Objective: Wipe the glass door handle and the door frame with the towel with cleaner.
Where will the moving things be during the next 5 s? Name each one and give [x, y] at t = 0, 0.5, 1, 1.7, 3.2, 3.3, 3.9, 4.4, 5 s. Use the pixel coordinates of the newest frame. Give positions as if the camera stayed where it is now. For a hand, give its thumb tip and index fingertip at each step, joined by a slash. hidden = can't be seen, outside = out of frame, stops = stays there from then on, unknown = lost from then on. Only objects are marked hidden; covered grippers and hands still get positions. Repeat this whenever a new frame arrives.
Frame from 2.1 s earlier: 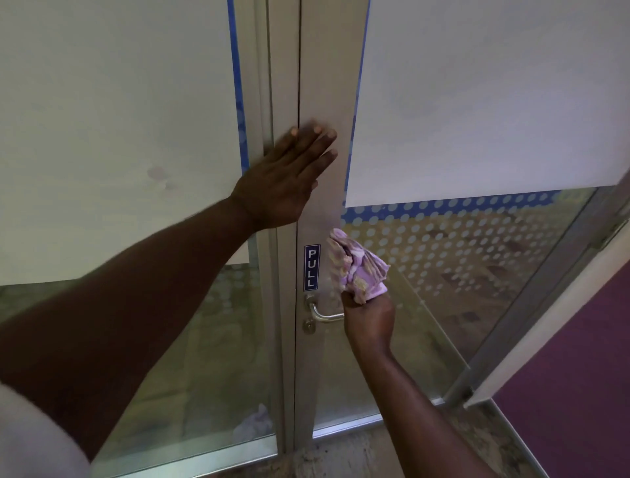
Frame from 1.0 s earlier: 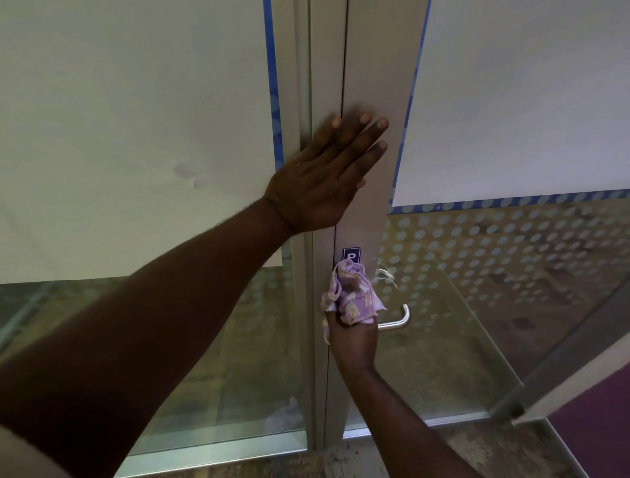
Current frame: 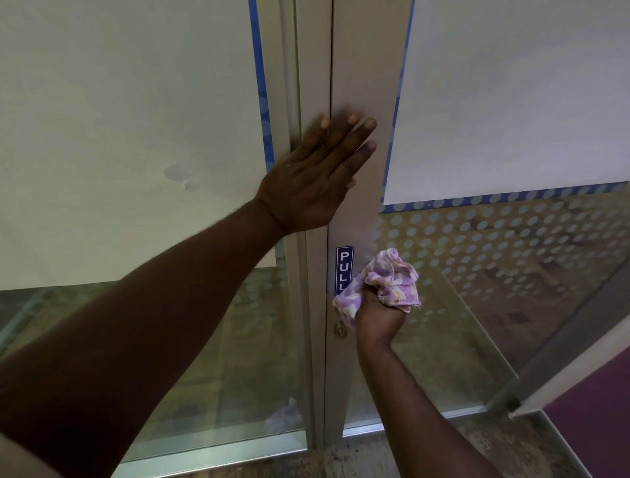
purple and white patterned towel: [384, 282] [385, 273] [345, 309] [378, 312] [448, 297] [436, 299] [404, 336] [354, 338] [371, 352]
right hand: [368, 284]/[378, 280] [361, 284]/[371, 279] [327, 320]/[341, 307] [369, 321]/[389, 314] [431, 305]/[441, 300] [415, 312]/[423, 303] [392, 336]/[403, 331] [350, 336]/[350, 330] [354, 346]/[343, 339]

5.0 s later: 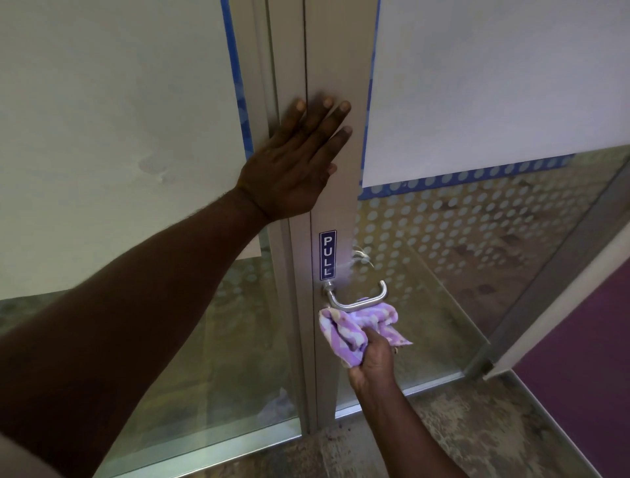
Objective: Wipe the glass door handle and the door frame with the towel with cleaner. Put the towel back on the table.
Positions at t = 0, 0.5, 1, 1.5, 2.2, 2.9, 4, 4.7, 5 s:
purple and white patterned towel: [359, 330] [410, 324] [444, 339] [451, 377] [489, 455] outside hidden hidden hidden
left hand: [325, 152]/[333, 114] [330, 156]/[336, 117] [405, 332]/[402, 310] [421, 370]/[411, 348] [420, 383]/[411, 336] outside unknown
right hand: [342, 326]/[332, 321] [398, 326]/[393, 311] [431, 346]/[425, 326] [489, 385]/[475, 376] [603, 462]/[608, 433] outside unknown

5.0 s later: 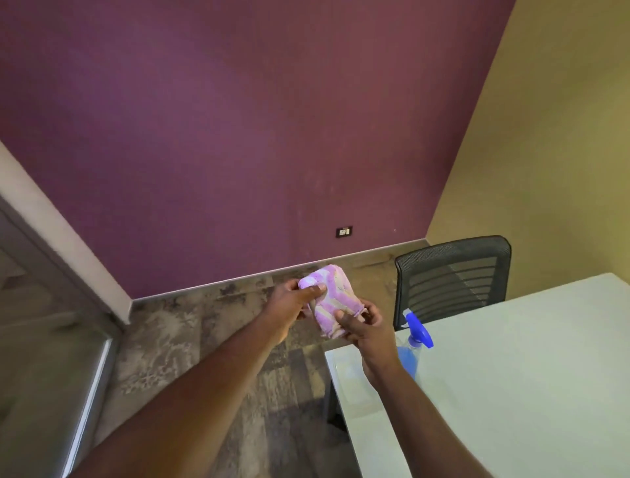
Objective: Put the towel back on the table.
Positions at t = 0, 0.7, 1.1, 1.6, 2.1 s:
purple and white patterned towel: [332, 298] [362, 359] [360, 374] [360, 377] [357, 367]
left hand: [323, 288]/[318, 287] [351, 348]/[345, 346] [350, 360]/[347, 355] [352, 376]/[355, 368] [351, 362]/[349, 336]
right hand: [335, 316]/[347, 303] [372, 370]/[373, 372] [368, 383]/[373, 388] [368, 385]/[377, 386] [351, 368]/[368, 359]

